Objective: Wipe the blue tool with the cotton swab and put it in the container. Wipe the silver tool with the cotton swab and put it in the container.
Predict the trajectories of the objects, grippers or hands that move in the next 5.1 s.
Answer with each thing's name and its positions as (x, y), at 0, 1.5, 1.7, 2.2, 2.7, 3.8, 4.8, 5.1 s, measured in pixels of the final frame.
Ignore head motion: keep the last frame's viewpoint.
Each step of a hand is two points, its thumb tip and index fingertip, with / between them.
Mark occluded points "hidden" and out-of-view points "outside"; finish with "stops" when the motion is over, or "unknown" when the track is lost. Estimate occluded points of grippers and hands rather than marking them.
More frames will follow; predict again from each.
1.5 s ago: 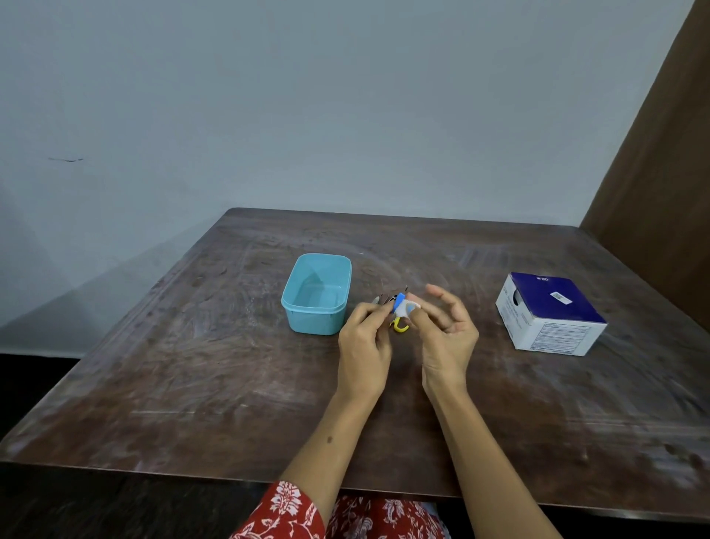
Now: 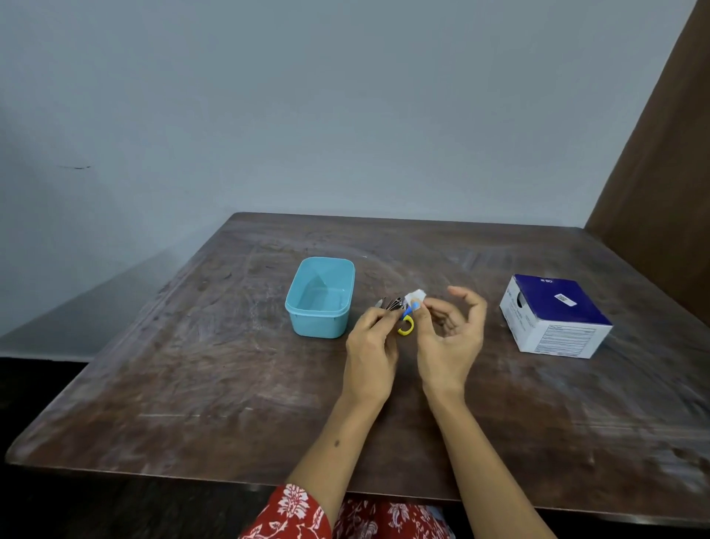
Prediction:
small blue manicure tool: (406, 312) (411, 311) (412, 314) (367, 242) (333, 288) (337, 302) stops
white cotton swab: (415, 298) (420, 297) (432, 295) (449, 305) (443, 306) (440, 311) (432, 315) (432, 312)
left hand: (388, 328)/(400, 306) (388, 332)/(400, 309) (390, 327)/(401, 309) (362, 259)/(366, 253) (333, 296)/(314, 288) (372, 325)/(378, 312) (362, 334)/(370, 324) (357, 330)/(366, 311)
right hand: (416, 307)/(449, 291) (422, 307)/(453, 295) (431, 304)/(463, 297) (449, 310)/(461, 307) (445, 309)/(454, 307) (444, 315)/(443, 307) (433, 310)/(436, 307) (434, 310)/(443, 302)

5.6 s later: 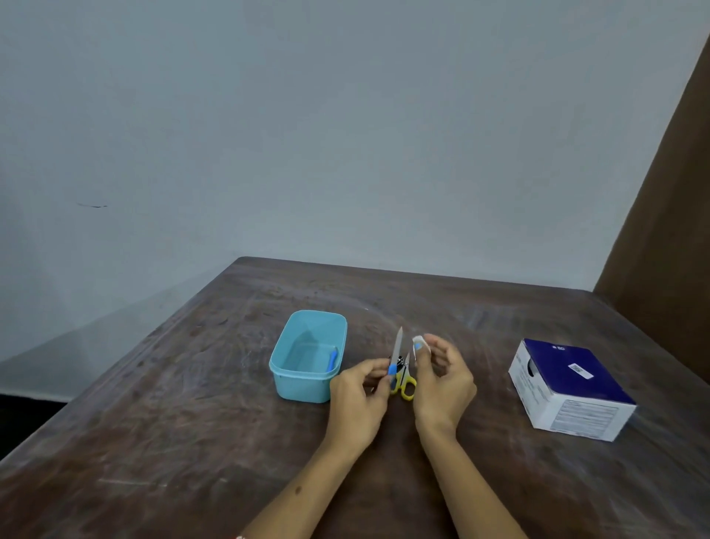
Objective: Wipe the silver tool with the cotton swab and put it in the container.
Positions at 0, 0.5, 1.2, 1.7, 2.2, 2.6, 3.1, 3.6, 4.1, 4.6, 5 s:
white cotton swab: (419, 342) (387, 356) (402, 351) (399, 360) (397, 365) (401, 361) (412, 348) (411, 348) (399, 364) (396, 382) (395, 384)
silver nail file with blue handle: (396, 353) (388, 350) (404, 366) (398, 360) (400, 363) (404, 363) (412, 378) (411, 376) (404, 363) stops
left hand: (387, 375)/(393, 359) (387, 375)/(394, 361) (391, 391)/(402, 373) (389, 387)/(399, 367) (388, 391)/(401, 369) (392, 388)/(401, 372) (399, 396)/(410, 380) (401, 394)/(409, 375) (389, 396)/(407, 367) (382, 393)/(399, 362) (382, 394)/(399, 364)
right hand: (422, 341)/(423, 335) (394, 366)/(389, 355) (409, 359)/(409, 338) (404, 365)/(402, 350) (402, 366)/(399, 357) (406, 366)/(404, 356) (419, 358)/(415, 348) (421, 359)/(414, 346) (404, 374)/(401, 363) (399, 384)/(398, 376) (398, 386)/(398, 378)

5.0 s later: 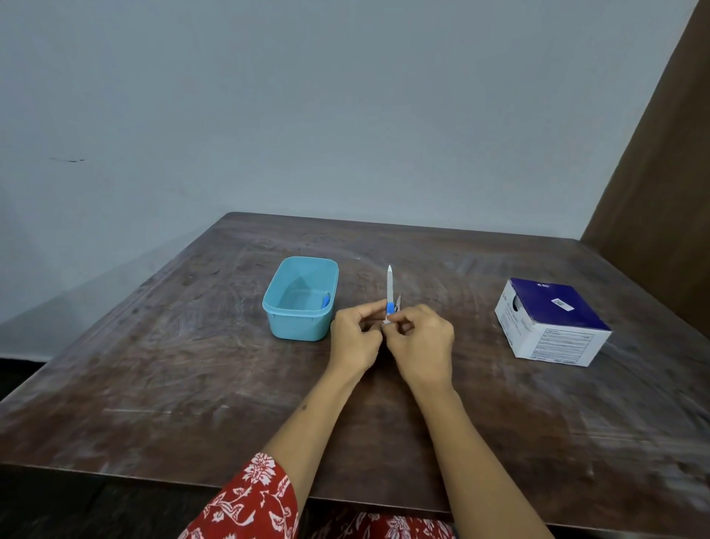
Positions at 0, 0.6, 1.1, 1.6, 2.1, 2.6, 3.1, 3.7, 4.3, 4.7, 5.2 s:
white cotton swab: (386, 321) (387, 320) (386, 322) (395, 308) (409, 291) (409, 290) (402, 304) (395, 309) (390, 316) (390, 313) (388, 322)
silver nail file with blue handle: (390, 295) (389, 293) (389, 292) (394, 297) (409, 310) (407, 312) (407, 299) (397, 297) (390, 295) stops
left hand: (374, 331)/(391, 303) (379, 320)/(389, 300) (384, 311)/(392, 300) (385, 319)/(391, 302) (402, 339)/(408, 320) (399, 337)/(405, 320) (394, 338)/(404, 321) (384, 334)/(397, 313) (381, 332)/(390, 308) stops
right hand: (390, 322)/(389, 315) (387, 321)/(389, 317) (386, 326)/(385, 324) (401, 316)/(397, 305) (418, 300)/(413, 287) (417, 301)/(412, 289) (407, 309)/(404, 302) (398, 317)/(395, 309) (393, 322)/(391, 313) (394, 319)/(391, 308) (391, 325)/(391, 320)

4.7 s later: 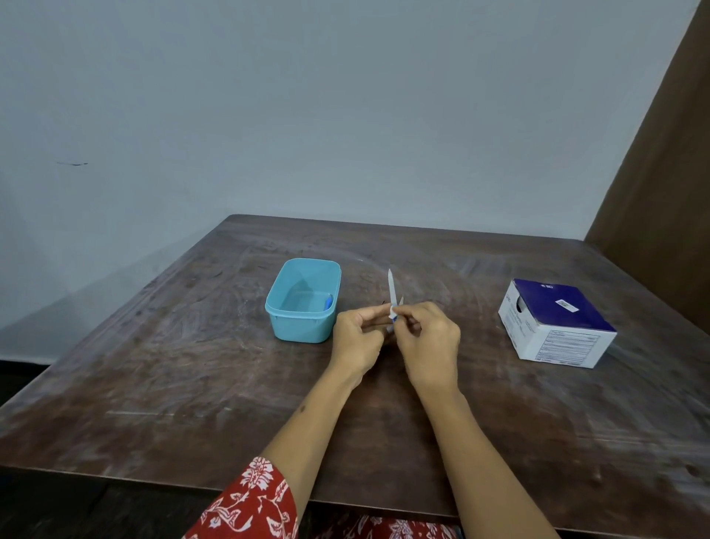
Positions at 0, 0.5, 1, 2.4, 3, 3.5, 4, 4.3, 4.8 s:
silver nail file with blue handle: (393, 296) (392, 297) (392, 296) (390, 295) (391, 296) (389, 296) (391, 296) (398, 294) (409, 294)
left hand: (385, 333)/(393, 309) (381, 336)/(392, 309) (387, 332)/(393, 310) (383, 327)/(394, 305) (384, 314)/(399, 304) (379, 298)/(397, 306) (391, 322)/(399, 306) (387, 332)/(398, 309) (397, 328)/(403, 311)
right hand: (397, 321)/(394, 310) (394, 327)/(394, 322) (396, 322)/(393, 311) (392, 326)/(391, 325) (394, 321)/(391, 314) (395, 326)/(392, 319) (394, 318)/(391, 308) (402, 313)/(397, 302) (406, 311)/(405, 302)

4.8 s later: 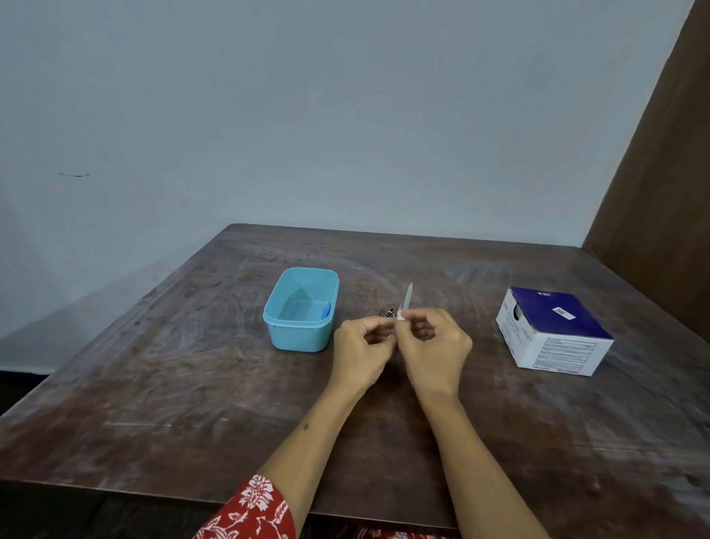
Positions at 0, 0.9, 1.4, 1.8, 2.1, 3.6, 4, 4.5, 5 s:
white cotton swab: (401, 315) (414, 305) (413, 305) (413, 302) (402, 311) (389, 323) (388, 329) (391, 321) (385, 331)
silver nail file with blue handle: (406, 303) (411, 321) (410, 321) (410, 319) (401, 312) (389, 303) stops
left hand: (395, 337)/(401, 320) (400, 344)/(405, 329) (398, 346)/(406, 330) (396, 342)/(404, 325) (389, 336)/(396, 317) (384, 327)/(395, 311) (381, 325)/(392, 309) (386, 325)/(399, 312) (377, 319)/(391, 311)
right hand: (404, 320)/(402, 311) (418, 314)/(415, 303) (420, 316)/(416, 302) (420, 314)/(416, 301) (406, 319)/(401, 308) (392, 328)/(390, 320) (391, 333)/(390, 327) (396, 326)/(392, 319) (390, 335)/(389, 332)

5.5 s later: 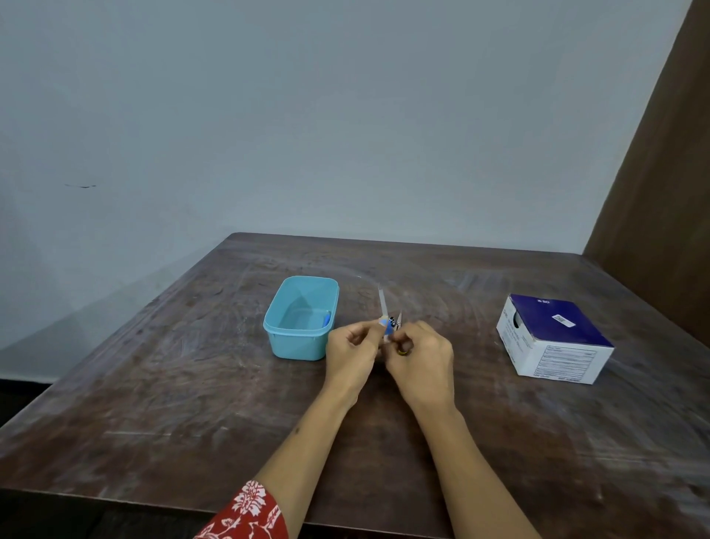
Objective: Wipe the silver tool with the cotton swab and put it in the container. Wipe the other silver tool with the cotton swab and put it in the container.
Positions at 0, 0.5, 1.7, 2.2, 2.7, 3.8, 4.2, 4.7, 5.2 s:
white cotton swab: (386, 340) (388, 331) (400, 335) (400, 336) (436, 318) (413, 309) (411, 312) (384, 312) (387, 306)
silver nail file with blue handle: (384, 311) (384, 311) (322, 269) (311, 323) stops
slim all-silver manicure tool: hidden hidden (372, 337) (372, 337) hidden (395, 305) (397, 306) (384, 300) (392, 301)
left hand: (386, 321)/(393, 328) (386, 324)/(390, 320) (312, 276)/(319, 281) (303, 318)/(295, 309) (371, 312)/(372, 317) (383, 332)/(387, 314) (388, 336)/(391, 315) (378, 331)/(387, 320) (379, 333)/(389, 318)
right hand: (389, 343)/(391, 342) (390, 335)/(389, 330) (402, 343)/(405, 346) (403, 342)/(406, 346) (439, 325)/(438, 312) (404, 311)/(409, 305) (410, 317)/(426, 303) (392, 315)/(391, 309) (393, 310)/(396, 301)

